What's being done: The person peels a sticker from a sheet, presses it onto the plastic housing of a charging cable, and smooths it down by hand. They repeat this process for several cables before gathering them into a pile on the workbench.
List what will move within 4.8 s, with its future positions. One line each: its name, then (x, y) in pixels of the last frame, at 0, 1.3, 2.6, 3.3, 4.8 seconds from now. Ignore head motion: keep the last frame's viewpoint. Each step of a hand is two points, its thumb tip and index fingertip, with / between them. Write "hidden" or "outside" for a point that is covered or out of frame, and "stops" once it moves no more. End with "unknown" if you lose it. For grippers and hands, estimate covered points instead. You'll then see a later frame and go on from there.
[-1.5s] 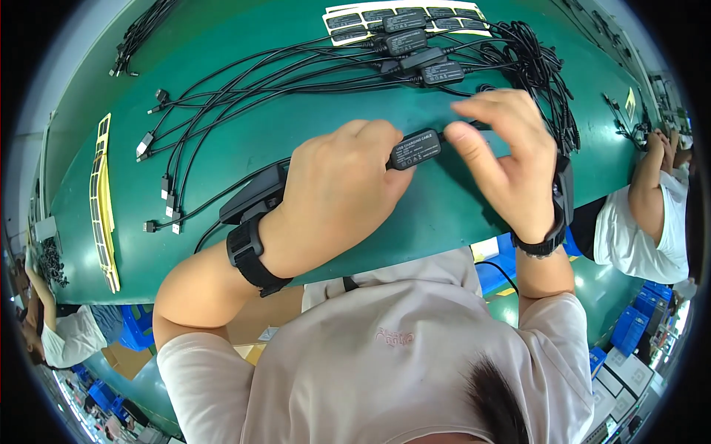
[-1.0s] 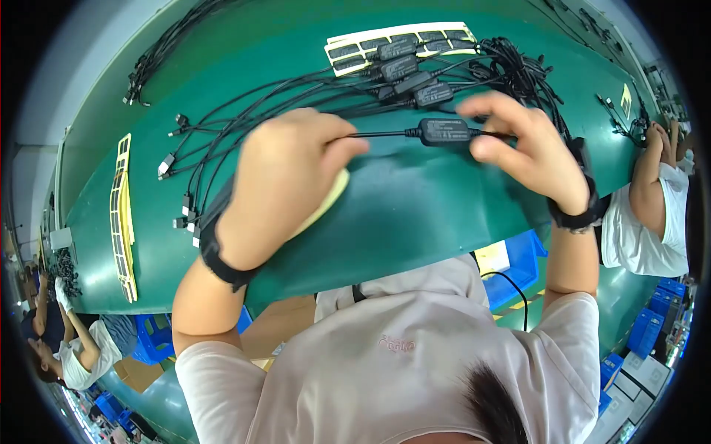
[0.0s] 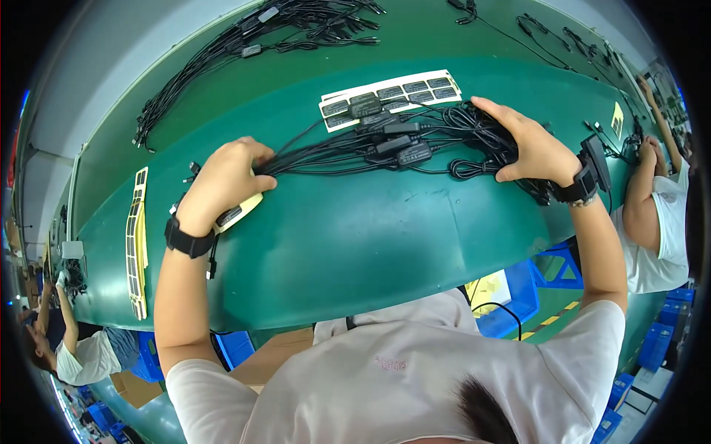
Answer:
black charging cable: (412, 154) (398, 219) hidden hidden hidden
bundle of black charging cables: (389, 139) (370, 198) (208, 62) stops
yellow sticker backing sheet: (239, 211) (193, 281) (133, 205) (276, 210) (269, 198)
black charging cable: hidden (488, 24) (488, 24) (488, 24) (473, 25)
black charging cable: hidden (405, 6) (405, 6) (405, 6) (422, 34)
left hand: (271, 186)/(270, 152) (194, 232)/(199, 226) (126, 129)/(130, 119) (275, 167)/(285, 160) (256, 167)/(264, 163)
right hand: (502, 181)/(480, 95) (517, 206)/(491, 150) (312, 122)/(282, 98) (437, 68)/(436, 63) (539, 59)/(539, 56)

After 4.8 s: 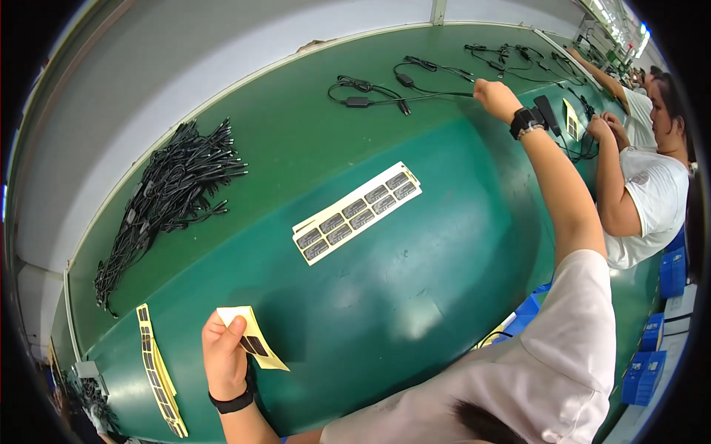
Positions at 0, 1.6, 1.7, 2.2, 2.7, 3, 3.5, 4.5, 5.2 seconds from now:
yellow sticker backing sheet: (253, 339) (251, 333) (252, 332) (209, 351) (216, 347) (269, 322) (258, 314) (263, 342) (219, 372)
black charging cable: (404, 80) hidden (501, 200) (432, 226) (374, 247) (375, 235) (376, 230) (344, 268) (344, 268)
black charging cable: (358, 102) hidden (495, 172) (458, 291) (355, 346) stops
left hand: (235, 316)/(240, 308) (239, 306)/(244, 295) (240, 304)/(245, 294) (185, 337)/(196, 329) (203, 344)/(205, 335) (277, 310)/(269, 307) (271, 303)/(262, 298) (260, 331)/(260, 323) (192, 357)/(198, 353)

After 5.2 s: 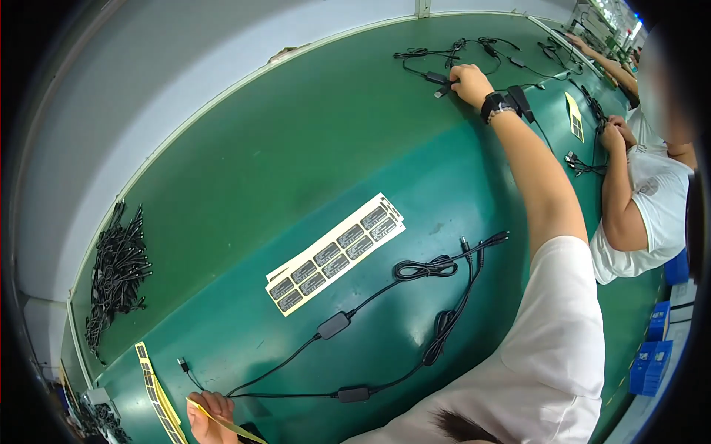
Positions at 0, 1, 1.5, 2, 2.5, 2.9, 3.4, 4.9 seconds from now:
yellow sticker backing sheet: (224, 422) (205, 403) (211, 409) (221, 437) outside (206, 431) (189, 440) (184, 440)
black charging cable: (437, 78) (413, 89) (465, 70) (452, 148) (352, 417) (306, 409) (327, 364) (333, 347)
black charging cable: hidden (508, 65) hidden hidden hidden (333, 419) (351, 396) (307, 364)
left hand: (198, 412)/(202, 406) (191, 396)/(199, 398) (184, 395)/(192, 393) (196, 436)/(201, 426) outside/(231, 425) (148, 418)/(161, 405) (109, 419)/(133, 424) outside/(183, 431)
right hand: (452, 84)/(447, 74) (506, 68)/(508, 68) outside unknown

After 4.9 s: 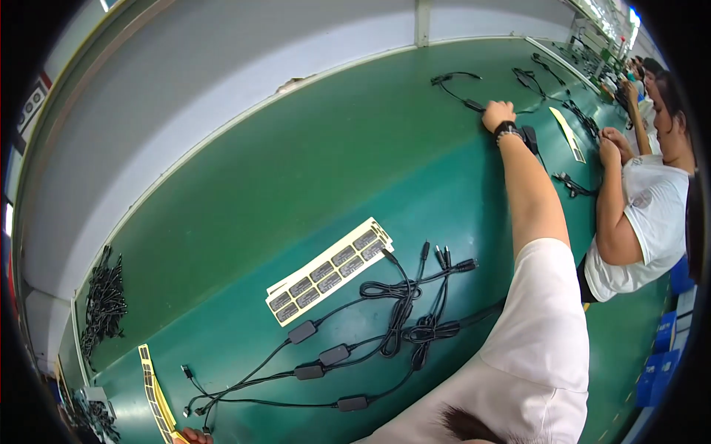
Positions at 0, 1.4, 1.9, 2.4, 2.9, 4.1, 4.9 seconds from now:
yellow sticker backing sheet: (181, 437) (144, 372) (208, 431) (311, 394) (310, 389) (328, 413) (347, 431)
black charging cable: (475, 105) (488, 199) (336, 364) hidden hidden hidden hidden
black label sticker: hidden hidden hidden (306, 399) (302, 368) (306, 383) (308, 390)
black label sticker: hidden hidden hidden (318, 397) (318, 372) (316, 379) (297, 404)
left hand: (180, 441)/(181, 429) (113, 363)/(118, 329) (219, 415)/(211, 415) (309, 371)/(303, 351) (308, 378)/(273, 343) (293, 371)/(303, 370) (299, 369)/(314, 378)
right hand: (487, 109)/(490, 100) (508, 179)/(514, 162) (418, 333)/(402, 300) (328, 377)/(304, 336) (329, 376)/(311, 359) (334, 367)/(315, 370) (329, 398)/(314, 412)

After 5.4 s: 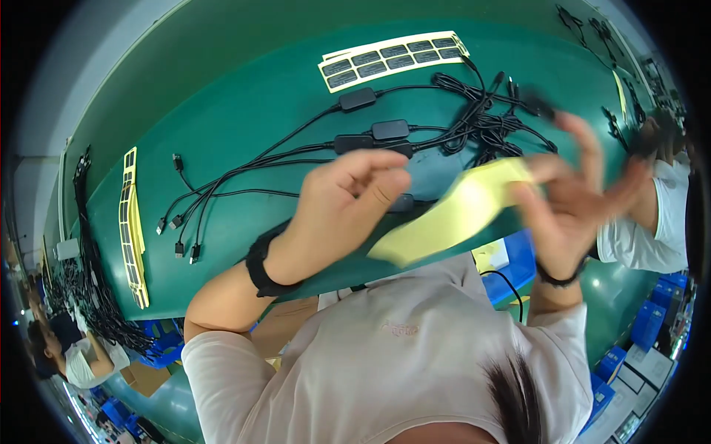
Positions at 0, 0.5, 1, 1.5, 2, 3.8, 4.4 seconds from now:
yellow sticker backing sheet: (458, 213) (536, 262) hidden hidden hidden hidden hidden
black charging cable: (358, 100) (358, 100) (358, 100) (361, 97) (372, 110) (391, 118) (391, 120)
black label sticker: (540, 105) (529, 103) (520, 100) (513, 99) (403, 108) (391, 114) (385, 113)
black label sticker: (649, 138) (609, 83) (567, 44) (528, 17) (414, 30) (408, 47) (401, 61)
left hand: (409, 176)/(409, 167) (344, 114)/(342, 98) (283, 129)/(275, 103) (345, 117)/(338, 87) (368, 130)/(362, 115) (385, 138)/(378, 110) (386, 140)/(378, 110)
right hand: (532, 191)/(644, 166) (540, 271)/(560, 287) (551, 266)/(562, 295) (541, 82)/(546, 35) (411, 90)/(432, 38) (406, 100)/(423, 49) (404, 111)/(412, 59)

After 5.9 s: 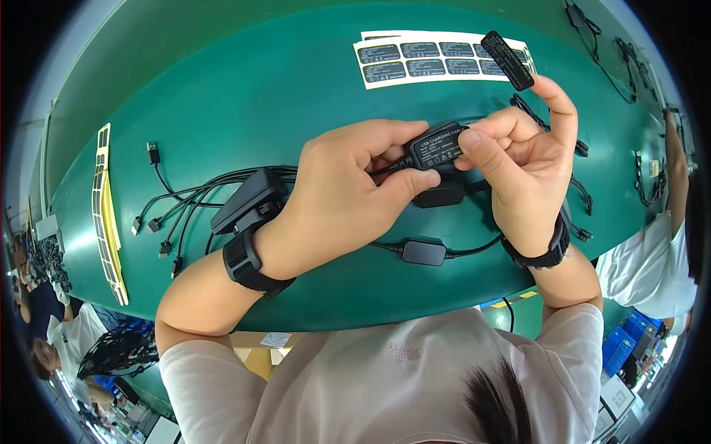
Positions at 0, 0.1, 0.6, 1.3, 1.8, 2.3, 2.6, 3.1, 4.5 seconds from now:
black charging cable: (437, 147) (437, 146) (437, 145) (432, 145) (435, 142) (430, 134) (430, 132) (397, 75) (397, 75)
black charging cable: (441, 165) (441, 165) (441, 165) (441, 165) (441, 165) (441, 165) (441, 165) (441, 165) (444, 147)
black label sticker: (440, 147) (440, 147) (439, 146) (433, 147) (435, 142) (430, 134) (426, 135) (397, 75) (397, 75)
black label sticker: (508, 60) (507, 60) (498, 65) (488, 83) (523, 59) (479, 32) (472, 20) (441, 33) (458, 157)
left hand: (415, 178)/(416, 129) (415, 176)/(416, 129) (417, 176)/(418, 130) (416, 178)/(416, 130) (417, 176)/(418, 126) (417, 163)/(420, 116) (411, 154)/(425, 107) (383, 132)/(396, 105) (422, 168)/(426, 130)
right hand: (473, 139)/(522, 67) (472, 139)/(518, 67) (470, 139)/(513, 69) (458, 148)/(503, 98) (485, 111)/(524, 53) (484, 125)/(500, 53) (458, 138)/(486, 47) (480, 150)/(473, 58) (481, 147)/(485, 145)

